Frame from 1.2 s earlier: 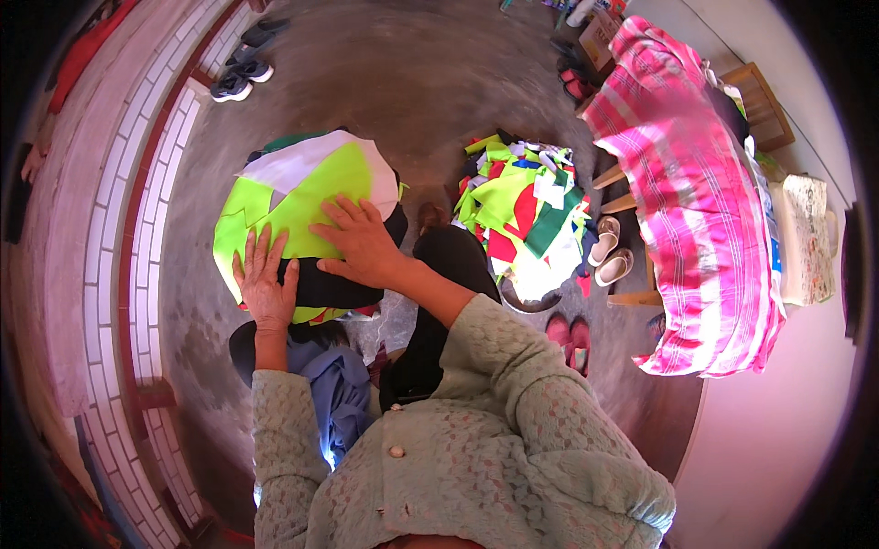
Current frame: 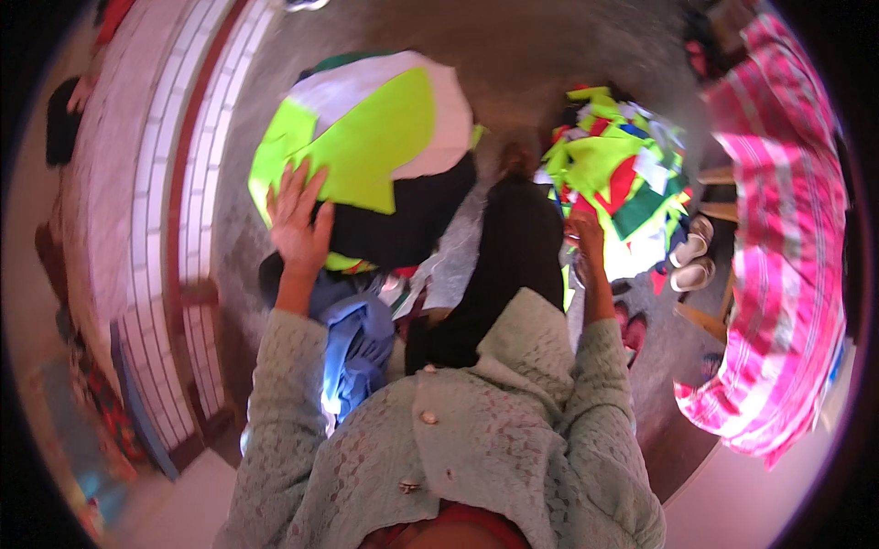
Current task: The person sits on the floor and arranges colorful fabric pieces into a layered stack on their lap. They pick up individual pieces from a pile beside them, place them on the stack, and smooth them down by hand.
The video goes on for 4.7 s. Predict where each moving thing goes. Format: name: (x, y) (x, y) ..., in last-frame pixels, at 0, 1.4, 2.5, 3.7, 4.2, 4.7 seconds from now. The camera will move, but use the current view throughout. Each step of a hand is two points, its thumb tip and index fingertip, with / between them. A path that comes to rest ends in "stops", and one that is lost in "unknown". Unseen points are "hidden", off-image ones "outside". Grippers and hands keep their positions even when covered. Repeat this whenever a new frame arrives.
neon yellow-green fabric piece with a red scrap: (597, 159) (597, 159) (597, 159) (671, 160) (467, 137) (346, 175)
left hand: (328, 202)/(324, 172) (318, 207)/(314, 177) (316, 214)/(306, 183) (328, 203)/(326, 173) (338, 241)/(351, 225) (317, 210)/(344, 194)
right hand: (576, 216)/(570, 212) (584, 218)/(590, 212) (606, 195)/(610, 185) (717, 177)/(703, 157) (463, 153)/(451, 138) (357, 254)/(335, 236)

